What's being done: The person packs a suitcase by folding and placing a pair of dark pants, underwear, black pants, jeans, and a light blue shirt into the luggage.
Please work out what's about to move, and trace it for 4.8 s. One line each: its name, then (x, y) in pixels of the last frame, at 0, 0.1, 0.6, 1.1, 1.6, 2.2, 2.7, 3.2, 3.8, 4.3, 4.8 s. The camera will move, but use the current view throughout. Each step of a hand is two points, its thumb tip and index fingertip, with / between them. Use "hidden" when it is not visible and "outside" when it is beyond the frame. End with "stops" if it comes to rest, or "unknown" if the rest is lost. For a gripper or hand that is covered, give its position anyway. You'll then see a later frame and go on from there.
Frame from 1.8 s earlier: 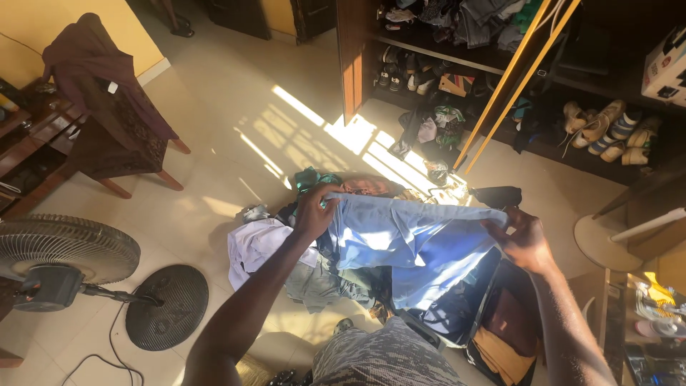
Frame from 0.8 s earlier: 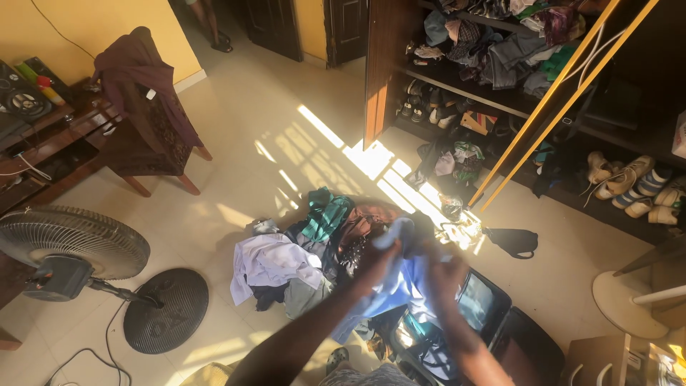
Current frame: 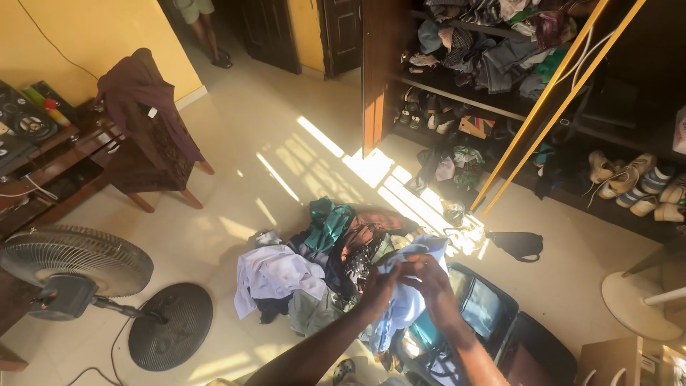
light blue garment: (405, 289) (406, 288) (405, 295) (418, 299) (438, 282) (425, 299) (428, 303) (425, 302) (423, 279) (424, 269) (427, 289)
left hand: (403, 268)/(408, 258) (393, 262)/(399, 258) (377, 262)/(383, 253) (382, 270)/(372, 266) (384, 257)/(402, 267) (397, 256)/(411, 269) (395, 253)/(411, 264) (401, 270)/(393, 263) (400, 253)/(403, 232) (398, 237)/(392, 225) (382, 225)/(389, 225)
right hand: (428, 264)/(411, 262) (431, 264)/(425, 259) (430, 286)/(436, 281) (447, 256)/(467, 263) (484, 214)/(492, 212) (466, 270)/(445, 268) (472, 274)/(455, 272) (471, 290)/(464, 283) (463, 271)/(472, 243) (471, 257)/(477, 250) (474, 218)/(472, 218)

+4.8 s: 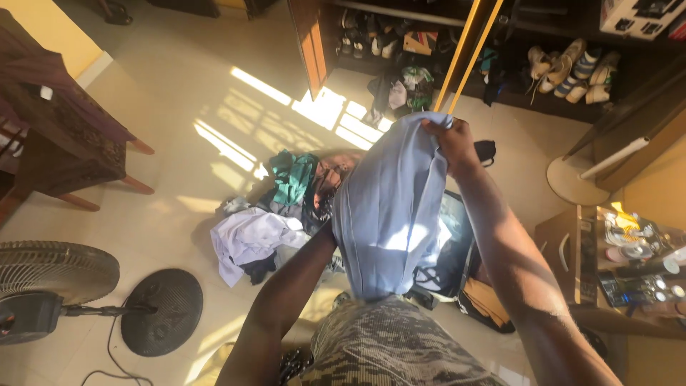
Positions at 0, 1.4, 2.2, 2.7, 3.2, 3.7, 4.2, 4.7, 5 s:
light blue garment: (391, 206) (385, 182) (376, 178) (386, 173) (399, 165) (380, 169) (390, 183) (395, 189) (393, 191)
left hand: (336, 154)/(344, 154) (358, 165)/(342, 159) (355, 158)/(313, 137) (374, 173)/(329, 125) (371, 176)/(366, 173) (353, 165)/(367, 164) (371, 187)/(382, 179) (384, 191)/(386, 172) (370, 175)/(382, 169)
right hand: (424, 125)/(423, 125) (422, 156)/(437, 144) (392, 177)/(427, 138) (414, 172)/(426, 149) (415, 170)/(429, 160) (377, 213)/(386, 193) (420, 164)/(417, 162) (421, 179)/(419, 165) (434, 170)/(424, 168)

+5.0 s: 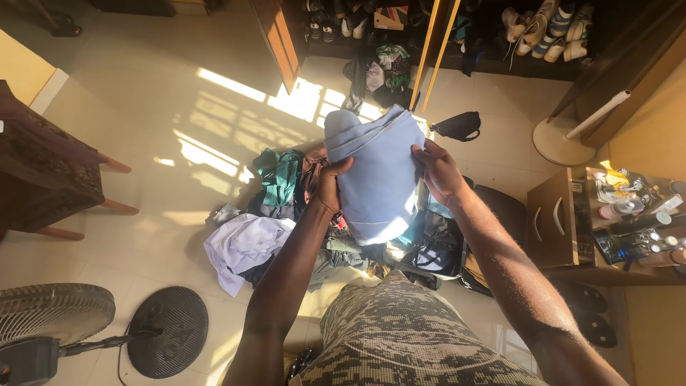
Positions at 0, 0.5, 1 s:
light blue garment: (377, 174) (384, 189) (383, 176)
left hand: (350, 161)/(363, 153) (360, 174)/(371, 167) (352, 159)/(368, 156)
right hand: (414, 146)/(405, 146) (396, 171)/(391, 159) (411, 155)/(406, 149)

